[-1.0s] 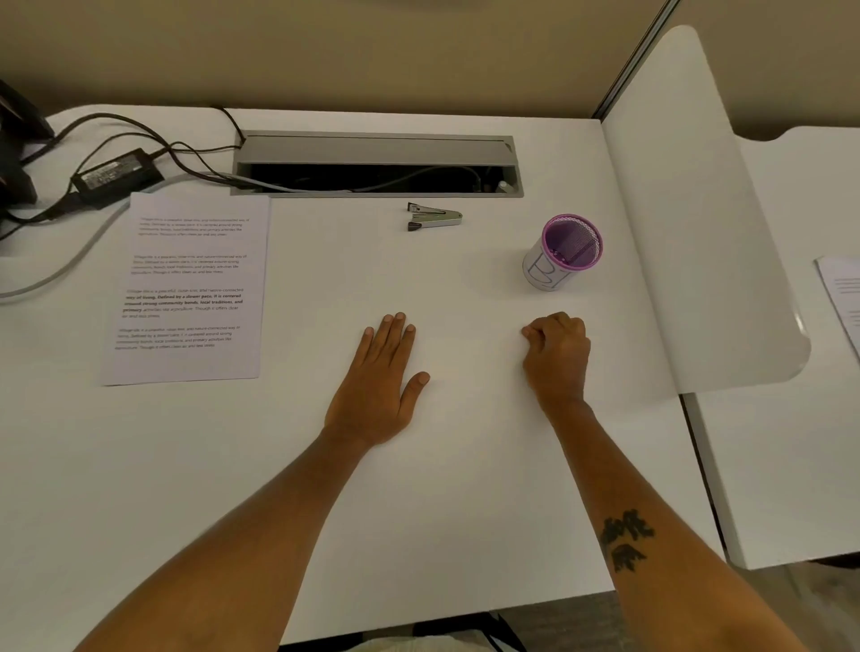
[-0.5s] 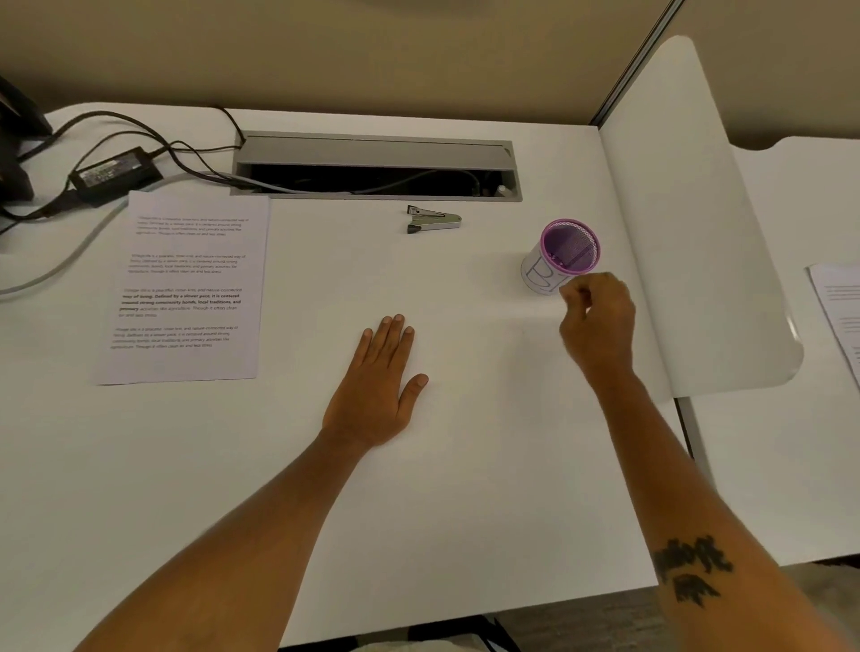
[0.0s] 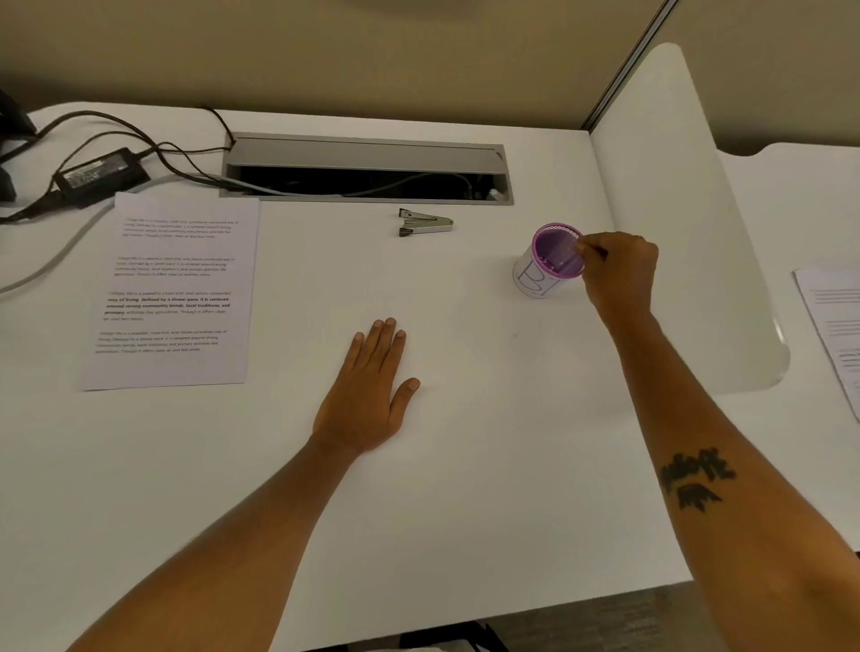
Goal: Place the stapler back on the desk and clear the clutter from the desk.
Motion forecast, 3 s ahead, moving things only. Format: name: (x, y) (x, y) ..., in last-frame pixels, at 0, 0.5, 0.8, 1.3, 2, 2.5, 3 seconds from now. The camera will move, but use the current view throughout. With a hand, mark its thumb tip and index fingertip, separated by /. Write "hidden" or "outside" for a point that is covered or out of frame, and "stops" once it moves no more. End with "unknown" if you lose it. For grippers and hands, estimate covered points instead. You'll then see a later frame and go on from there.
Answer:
small metal staple: hidden hidden (514, 335) (514, 335) (511, 333) (574, 238) (567, 247)
right hand: (585, 246)/(582, 245) (580, 274)/(580, 268) (526, 345)/(527, 340) (516, 335)/(518, 333) (524, 349)/(518, 346) (590, 244)/(583, 249) (580, 252)/(576, 248)

